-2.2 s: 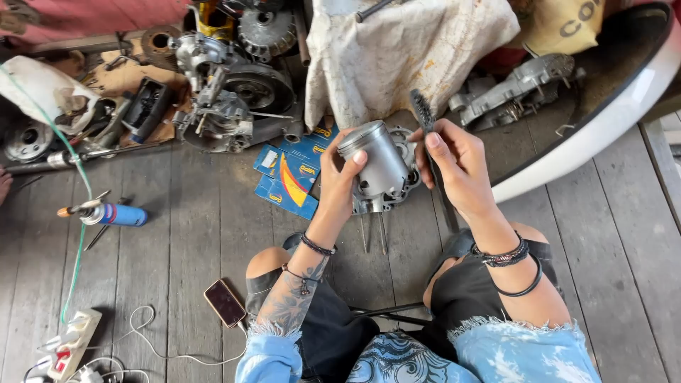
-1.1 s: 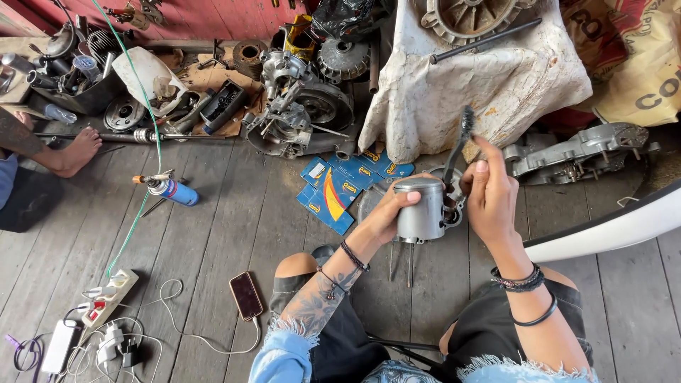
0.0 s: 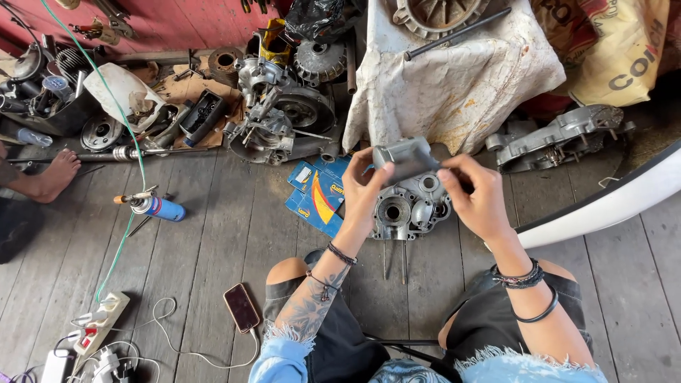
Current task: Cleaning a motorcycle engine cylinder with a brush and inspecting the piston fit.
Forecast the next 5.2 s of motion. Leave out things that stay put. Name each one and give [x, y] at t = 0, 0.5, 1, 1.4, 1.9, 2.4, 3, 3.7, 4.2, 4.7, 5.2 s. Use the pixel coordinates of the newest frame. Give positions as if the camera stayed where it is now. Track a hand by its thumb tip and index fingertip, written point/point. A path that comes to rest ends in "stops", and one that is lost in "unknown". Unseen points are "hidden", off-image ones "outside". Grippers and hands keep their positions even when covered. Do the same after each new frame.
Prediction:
silver metal piston: [404, 161] [396, 153] [408, 175] [405, 177] [404, 172] [411, 174] stops
dark cleaning brush: [452, 173] [445, 179] [465, 180] [465, 195] [460, 187] [455, 195] [457, 198] [456, 195] [458, 195] [453, 200] [451, 203]
left hand: [391, 162]/[380, 151] [377, 164]/[386, 155] [409, 210]/[411, 145] [412, 211]/[405, 139] [388, 169]/[396, 130] [412, 175]/[402, 139] [409, 179]/[404, 140] [413, 191]/[406, 151] stops
right hand: [438, 170]/[436, 171] [438, 175]/[439, 178] [457, 185]/[457, 187] [449, 193]/[456, 202] [445, 189]/[453, 190] [438, 199]/[450, 199] [440, 202]/[456, 200] [441, 200]/[455, 197] [443, 199]/[457, 194] [438, 207]/[451, 199] [431, 212]/[445, 202]

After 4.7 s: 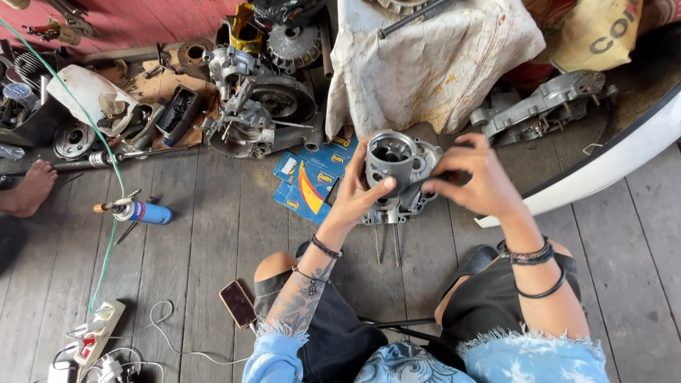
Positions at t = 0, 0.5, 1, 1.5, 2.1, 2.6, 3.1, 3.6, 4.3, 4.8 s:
dark cleaning brush: [436, 181] [434, 185] [429, 185] [434, 171] [432, 177] [440, 164] [429, 176] [435, 167] [447, 160] [454, 157]
left hand: [397, 179]/[388, 134] [394, 178]/[385, 131] [394, 179]/[384, 131] [380, 177]/[373, 142] [362, 155]/[367, 144] [381, 169]/[380, 133] [376, 163]/[381, 131] [379, 163]/[384, 133] [384, 168]/[382, 125] [384, 172]/[381, 124]
right hand: [421, 190]/[434, 180] [415, 196]/[428, 184] [415, 196]/[426, 185] [424, 177]/[435, 167] [415, 185]/[426, 178] [426, 169]/[438, 165] [413, 182]/[424, 176] [418, 171]/[431, 172] [431, 164]/[445, 164] [435, 162]/[450, 160]

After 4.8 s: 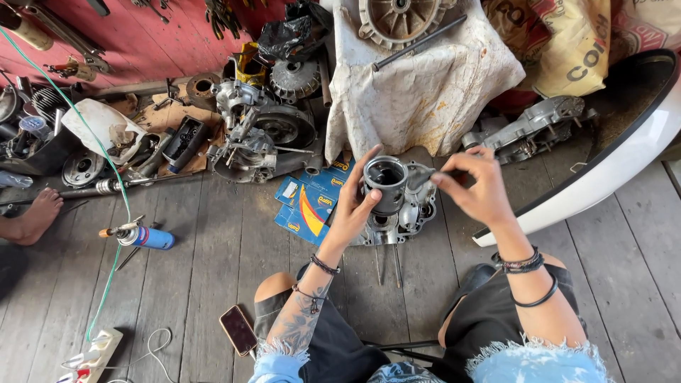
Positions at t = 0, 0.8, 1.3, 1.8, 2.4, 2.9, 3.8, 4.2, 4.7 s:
silver metal piston: [385, 183] [383, 181] [375, 181] [373, 182] [373, 186] [371, 184] [383, 190] [378, 185] [380, 185]
dark cleaning brush: [445, 176] [436, 179] [423, 192] [423, 194] [429, 189] [426, 192] [437, 192] [446, 194] [438, 202]
left hand: [380, 190]/[375, 146] [381, 189]/[377, 149] [375, 190]/[367, 149] [379, 197]/[365, 155] [387, 211]/[372, 163] [385, 212]/[369, 163] [403, 211]/[384, 169] [398, 201]/[376, 161] [399, 200]/[380, 163]
right hand: [427, 181]/[441, 179] [419, 182]/[432, 184] [406, 191]/[421, 209] [406, 191]/[420, 210] [410, 185]/[424, 204] [407, 191]/[419, 207] [426, 191]/[427, 192] [425, 193]/[428, 194] [415, 209]/[421, 206]

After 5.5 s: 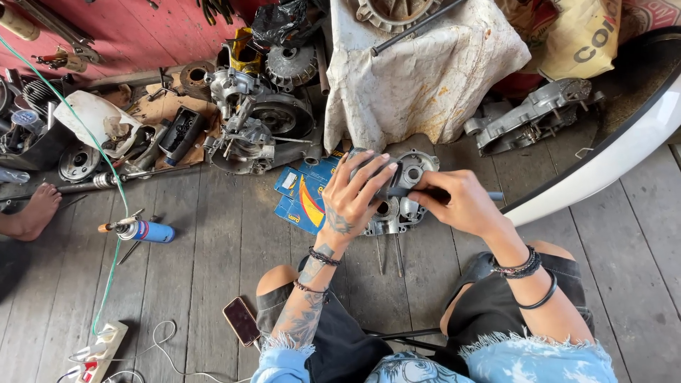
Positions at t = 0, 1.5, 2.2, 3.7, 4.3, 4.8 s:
silver metal piston: [372, 174] [387, 184] [393, 186] stops
dark cleaning brush: [436, 194] [435, 185] [443, 169] [459, 160] [456, 167] [451, 174]
left hand: [390, 179]/[394, 165] [404, 198]/[394, 164] [407, 202]/[401, 167] [413, 212]/[402, 173] [408, 206]/[399, 170] [406, 204]/[399, 170]
right hand: [414, 196]/[417, 192] [413, 178]/[418, 187] [423, 175]/[421, 168] [439, 168]/[443, 162] [434, 177]/[436, 169] [431, 185]/[434, 176]

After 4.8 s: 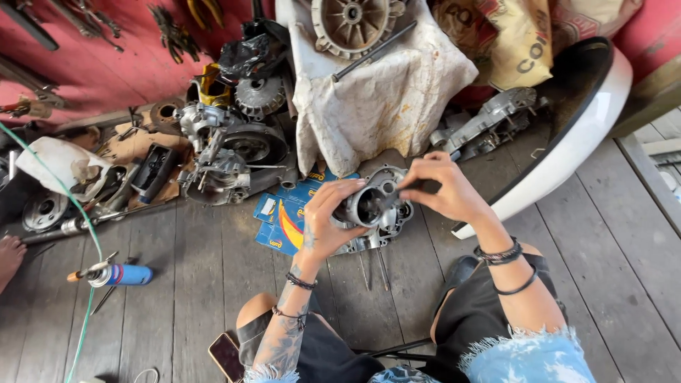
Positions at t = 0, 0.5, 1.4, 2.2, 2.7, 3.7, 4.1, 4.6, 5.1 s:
silver metal piston: [360, 205] [360, 205] [361, 205] [364, 208] [364, 210] [341, 195] [340, 195] [340, 192] [345, 202]
dark cleaning brush: [415, 185] [414, 190] [427, 170] [420, 181] [422, 180] [407, 199] [398, 208] [410, 210] [404, 199]
left hand: [375, 218]/[364, 187] [376, 216]/[363, 188] [374, 218]/[366, 186] [379, 221]/[369, 189] [378, 222]/[370, 190] [355, 194]/[359, 184] [355, 192]/[359, 182] [350, 192]/[348, 175] [323, 175]/[330, 185]
right hand: [398, 198]/[400, 189] [396, 203]/[398, 197] [410, 181]/[411, 172] [404, 194]/[406, 185] [404, 190]/[408, 186] [388, 201]/[389, 198] [379, 210]/[383, 216] [395, 189]/[392, 202] [389, 197]/[388, 196]

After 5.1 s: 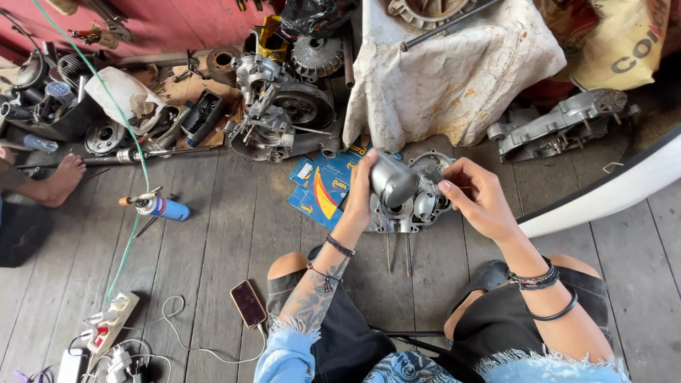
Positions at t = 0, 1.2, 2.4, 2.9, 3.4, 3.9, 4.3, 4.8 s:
dark cleaning brush: [458, 188] [463, 177] [458, 182] [465, 175] [454, 183] [447, 194] [446, 188] [436, 190]
left hand: [378, 148]/[378, 160] [409, 170]/[409, 155] [404, 179]/[399, 150] [398, 188]/[405, 156] [385, 196]/[403, 161] [391, 196]/[404, 160] [407, 178]/[401, 151] [382, 167]/[382, 146]
right hand: [441, 183]/[440, 182] [431, 191]/[447, 182] [423, 206]/[440, 186] [428, 196]/[446, 184] [422, 207]/[437, 191] [410, 225]/[428, 206] [408, 208]/[432, 193] [404, 206]/[429, 191]

